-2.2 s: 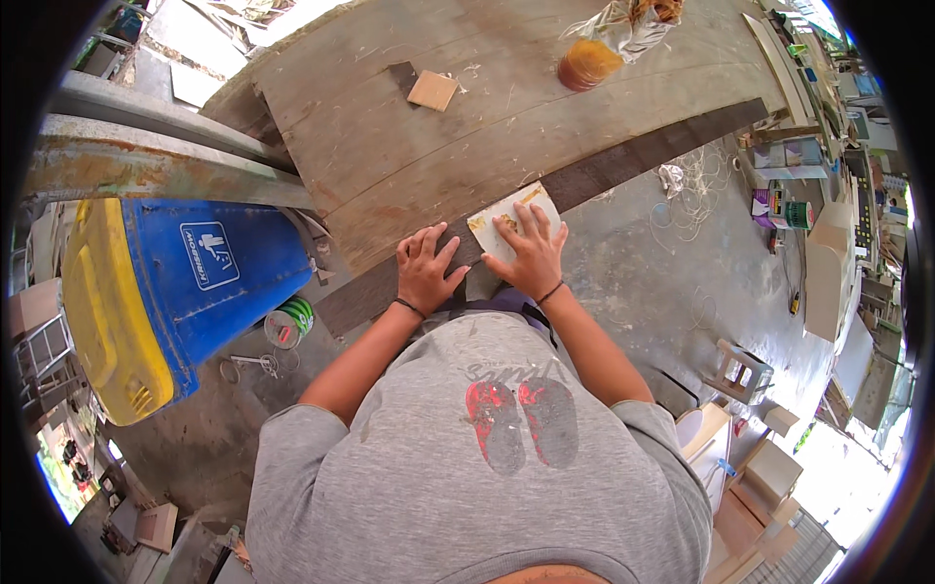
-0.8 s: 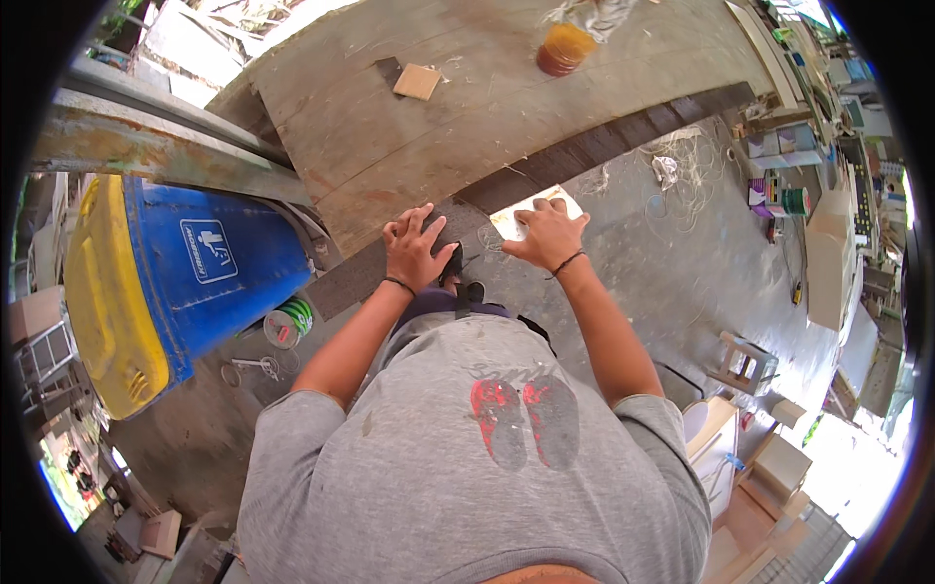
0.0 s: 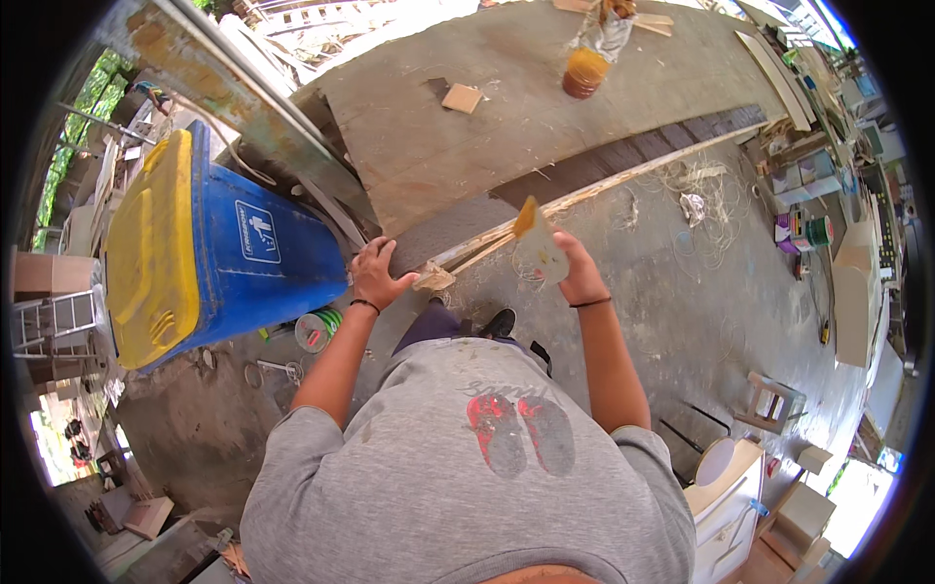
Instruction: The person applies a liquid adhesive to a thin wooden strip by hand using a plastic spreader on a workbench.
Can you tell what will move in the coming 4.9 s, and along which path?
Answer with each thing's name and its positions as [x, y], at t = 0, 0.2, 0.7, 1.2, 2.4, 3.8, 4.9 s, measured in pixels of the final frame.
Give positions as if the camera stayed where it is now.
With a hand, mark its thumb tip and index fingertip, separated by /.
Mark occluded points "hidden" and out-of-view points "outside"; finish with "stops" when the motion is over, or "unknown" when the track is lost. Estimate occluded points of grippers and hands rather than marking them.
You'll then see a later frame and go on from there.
white plastic spreader: [536, 245] [495, 232] [497, 237] [491, 234] [507, 221] [456, 263] [508, 295]
left hand: [412, 276]/[392, 242] [414, 282]/[397, 245] [422, 291]/[404, 254] [425, 284]/[406, 255] [425, 285]/[407, 256] [393, 283]/[393, 289] [396, 278]/[394, 286]
right hand: [554, 237]/[531, 225] [481, 256]/[491, 224] [471, 267]/[488, 234] [468, 268]/[481, 234] [487, 255]/[497, 223] [431, 296]/[444, 262] [479, 318]/[495, 290]

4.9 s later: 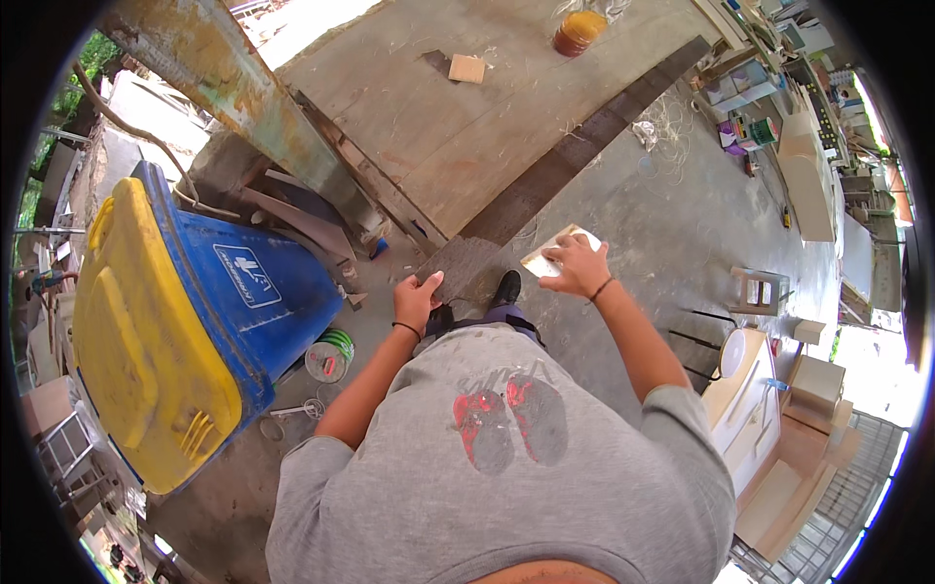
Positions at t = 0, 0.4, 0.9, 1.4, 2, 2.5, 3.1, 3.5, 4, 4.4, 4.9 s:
white plastic spreader: [561, 253] [526, 244] [491, 240] [496, 232] [503, 239] [498, 251] [519, 234] [499, 247] [489, 257] [517, 235] [490, 243]
left hand: [440, 269]/[438, 279] [442, 251]/[451, 265] [440, 249]/[445, 255] stops
right hand: [542, 282]/[544, 252] [507, 281]/[512, 243] [473, 282]/[474, 243] [481, 272]/[482, 233] [488, 278]/[489, 243] [480, 294]/[483, 256] [494, 267]/[509, 236] [479, 285]/[487, 251] [474, 302]/[477, 265] [494, 271]/[506, 237] [470, 285]/[477, 250]

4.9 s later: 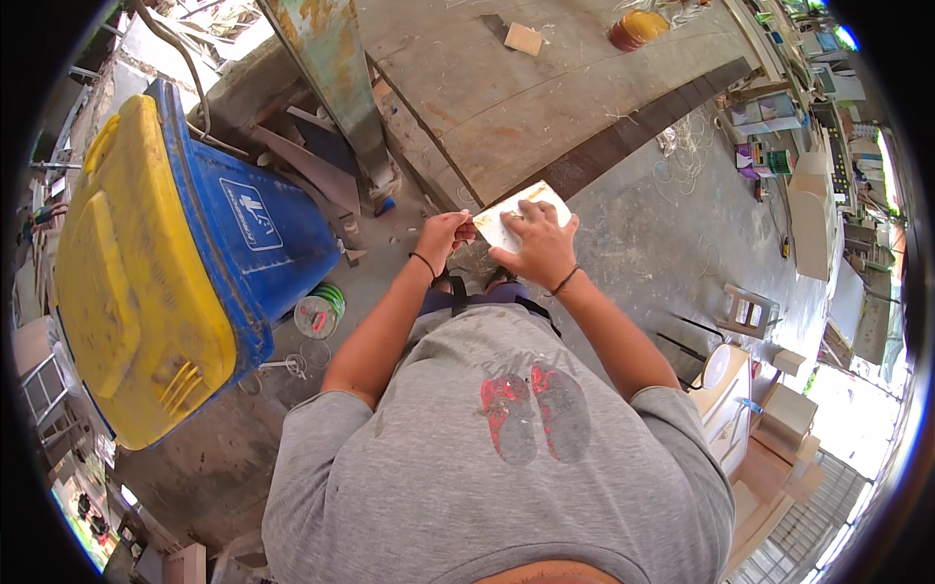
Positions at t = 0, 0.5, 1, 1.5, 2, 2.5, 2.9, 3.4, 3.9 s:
white plastic spreader: [522, 218] [516, 228] [504, 225] [510, 232] [525, 245] [552, 229] [535, 248] [525, 235] [504, 230]
left hand: [465, 212]/[473, 221] [464, 207]/[470, 212] [457, 201]/[466, 205] [471, 210]/[467, 203] [473, 212]/[464, 203] [469, 213]/[459, 205] stops
right hand: [495, 257]/[506, 222] [494, 270]/[501, 234] [480, 264]/[487, 227] [487, 271]/[494, 236] [500, 286]/[507, 249] [524, 260]/[538, 231] [507, 279]/[520, 250] [498, 271]/[510, 244] [482, 276]/[489, 238]

